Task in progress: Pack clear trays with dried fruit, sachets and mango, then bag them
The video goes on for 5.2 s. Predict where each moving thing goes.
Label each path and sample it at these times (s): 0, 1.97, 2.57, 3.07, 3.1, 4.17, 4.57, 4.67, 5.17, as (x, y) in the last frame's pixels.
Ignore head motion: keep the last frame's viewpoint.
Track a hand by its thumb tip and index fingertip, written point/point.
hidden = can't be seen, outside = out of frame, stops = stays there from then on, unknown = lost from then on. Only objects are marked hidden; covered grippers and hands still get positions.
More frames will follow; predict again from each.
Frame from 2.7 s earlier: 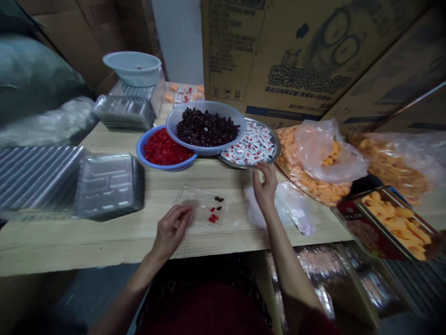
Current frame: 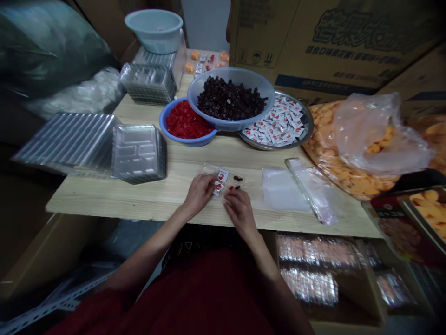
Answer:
orange mango slice: hidden (398, 136) (213, 171) (211, 173) (211, 173) (208, 171) (206, 175) (206, 175) (206, 180)
orange mango slices: hidden (401, 151) (225, 187) (229, 186) (229, 187) (203, 165) (206, 169) stops
left hand: (216, 185)/(219, 181) (204, 190)/(204, 184) (207, 173)/(207, 171) (209, 167)/(211, 163) (210, 168)/(212, 164) (204, 170)/(203, 166) (198, 175)/(202, 170) (199, 176)/(204, 171) (204, 181)/(209, 178)
right hand: (228, 202)/(224, 196) (412, 132)/(399, 142) (223, 181)/(227, 172) (229, 184)/(230, 172) (229, 184)/(230, 171) (222, 171)/(220, 158) (217, 176)/(209, 169) (218, 177)/(209, 169) (221, 184)/(210, 175)

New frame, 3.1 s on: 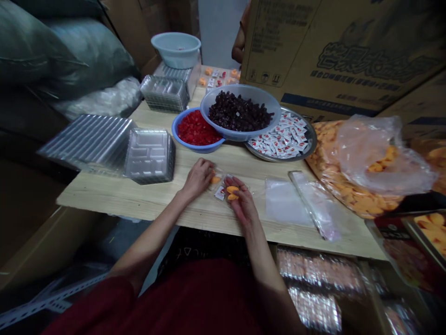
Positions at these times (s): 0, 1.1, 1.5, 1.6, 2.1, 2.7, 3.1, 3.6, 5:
orange mango slice: (216, 180) (213, 177) (210, 182) (211, 182) (210, 186) (200, 192) stops
orange mango slices: (233, 194) (209, 171) (211, 175) (212, 175) (211, 178) (203, 186) stops
clear plastic lid: (148, 153) (148, 153) (148, 153) (148, 153) (148, 153) (148, 153) (149, 154) (148, 154) (218, 184)
left hand: (215, 175)/(217, 171) (210, 176)/(208, 172) (203, 181)/(207, 176) (204, 181)/(209, 177) (208, 187)/(213, 185) (201, 173)/(203, 163) (157, 174)/(157, 176) (157, 173)/(157, 178) (219, 223)/(221, 225)
right hand: (233, 192)/(234, 179) (227, 178)/(226, 166) (220, 183)/(214, 176) (222, 185)/(214, 176) (224, 191)/(214, 181) (245, 185)/(240, 181) (213, 199)/(215, 184) (217, 202)/(217, 186) (224, 193)/(209, 179)

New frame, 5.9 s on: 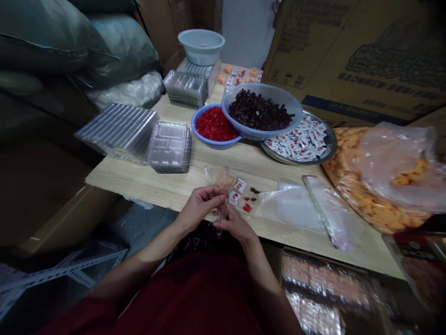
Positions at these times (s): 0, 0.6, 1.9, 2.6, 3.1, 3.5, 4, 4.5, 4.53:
clear compartment tray: (237, 192) (237, 192) (237, 192) (237, 192) (237, 188) (234, 182) (222, 206) (231, 215) (232, 216)
red dried fruit piece: (247, 207) (247, 207) (247, 207) (247, 207) (247, 207) (247, 207) (248, 217) (249, 228) (249, 229)
white and red sachet: (240, 186) (240, 186) (240, 186) (240, 186) (240, 186) (240, 186) (226, 197) (241, 202) (243, 203)
white and red sachet: (234, 198) (234, 198) (234, 198) (234, 198) (234, 198) (234, 198) (222, 211) (237, 218) (239, 218)
orange mango slice: (220, 184) (220, 184) (220, 184) (220, 184) (220, 184) (216, 192) (209, 203) (219, 214) (220, 214)
orange mango slices: (226, 181) (226, 181) (226, 181) (226, 181) (226, 181) (226, 181) (213, 194) (224, 200) (225, 201)
clear plastic lid: (223, 194) (208, 169) (219, 182) (231, 191) (236, 186) (233, 181) (221, 206) (231, 214) (231, 215)
clear plastic lid: (216, 186) (172, 138) (169, 144) stops
left hand: (227, 197)/(226, 198) (170, 144)/(171, 145) (156, 138)/(159, 129) (221, 189)/(223, 172) (215, 177)/(218, 168) (228, 176)/(228, 166) (207, 199)/(203, 189) (219, 207)/(219, 199) (220, 208)/(221, 201)
right hand: (212, 224)/(212, 193) (215, 166)/(207, 159) (228, 170)/(216, 164) (225, 213)/(238, 180) (250, 197)/(260, 183) (250, 178)/(251, 171) (238, 210)/(232, 196) (253, 211)/(246, 199) (254, 211)/(247, 200)

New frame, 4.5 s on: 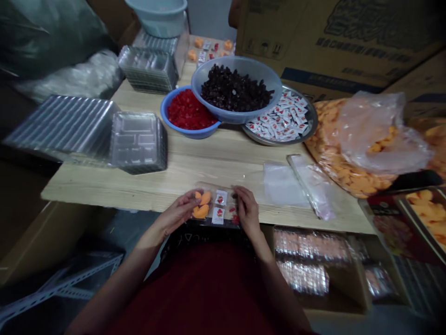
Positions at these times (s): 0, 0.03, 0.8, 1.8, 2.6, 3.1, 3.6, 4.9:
clear compartment tray: (218, 207) (219, 209) (205, 192) (234, 200) (237, 204) (245, 203) (258, 195) (261, 196)
red dried fruit piece: (236, 220) (236, 221) (226, 193) (253, 201) (255, 206) (265, 203) (276, 199) (279, 197)
white and red sachet: (220, 198) (222, 199) (207, 186) (241, 195) (241, 197) (251, 195) (267, 190) (268, 192)
white and red sachet: (218, 216) (220, 216) (212, 200) (246, 209) (247, 212) (255, 211) (270, 202) (274, 204)
orange mango slice: (201, 212) (202, 213) (193, 206) (225, 216) (227, 218) (236, 215) hidden hidden
orange mango slices: (203, 197) (204, 198) (191, 195) (223, 203) (225, 205) (235, 201) (251, 195) (256, 199)
clear plastic lid: (218, 207) (218, 208) (204, 191) (232, 199) (235, 203) (243, 202) (255, 193) (257, 195)
clear plastic bag: (284, 184) (284, 184) (279, 185) (257, 187) (244, 198) (246, 200) (253, 194) (256, 196)
left hand: (204, 201)/(205, 192) (205, 203)/(207, 195) (192, 196)/(193, 193) (221, 207)/(215, 198) (224, 209)/(220, 200) (233, 204)/(229, 197) (238, 196)/(239, 196) (226, 197)/(224, 201)
right hand: (241, 199)/(233, 189) (242, 199)/(234, 189) (257, 190)/(255, 194) (261, 186)/(259, 191) (258, 182)/(255, 185) (254, 192)/(249, 191) (245, 206)/(238, 202) (232, 221)/(230, 204)

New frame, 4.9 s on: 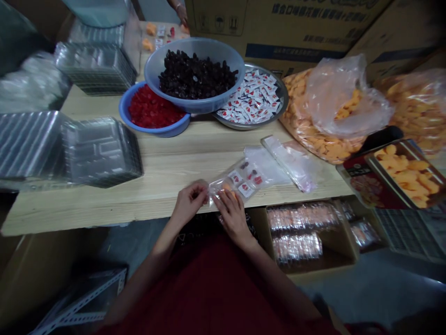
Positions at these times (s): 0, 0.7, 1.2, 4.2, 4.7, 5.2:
clear compartment tray: (239, 183) (336, 242) (360, 235) hidden hidden hidden
orange mango slices: (226, 188) (356, 235) hidden hidden hidden hidden
clear plastic lid: (239, 182) (337, 241) (360, 235) hidden hidden hidden
clear plastic bag: (237, 184) (339, 242) (361, 238) hidden hidden hidden
left hand: (207, 192)/(207, 195) (220, 202)/(218, 200) (231, 200)/(226, 198) (52, 196)/(32, 183) outside outside
right hand: (220, 213)/(213, 197) (396, 255)/(384, 241) (381, 259)/(372, 256) unknown

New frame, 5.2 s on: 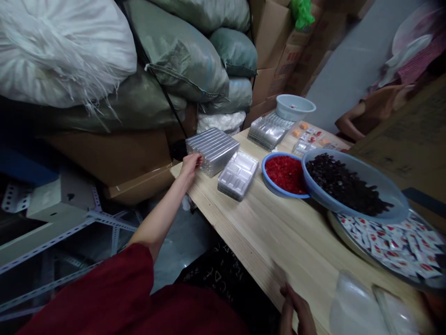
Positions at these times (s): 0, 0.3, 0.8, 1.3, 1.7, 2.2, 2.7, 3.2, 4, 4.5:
clear compartment tray: hidden hidden hidden (196, 155) (197, 168) (271, 239) (279, 244) (285, 248) (291, 251) (291, 251)
red dried fruit piece: hidden hidden hidden hidden hidden hidden hidden (322, 157) (312, 262) (304, 254)
left hand: (203, 155)/(201, 156) (200, 151)/(198, 155) (201, 150)/(198, 154) (196, 154)/(195, 158) (200, 183)/(201, 190) (252, 221)/(250, 220) (289, 175)/(286, 170) (326, 165)/(323, 161) (312, 270)/(312, 275) (343, 191)/(345, 186)

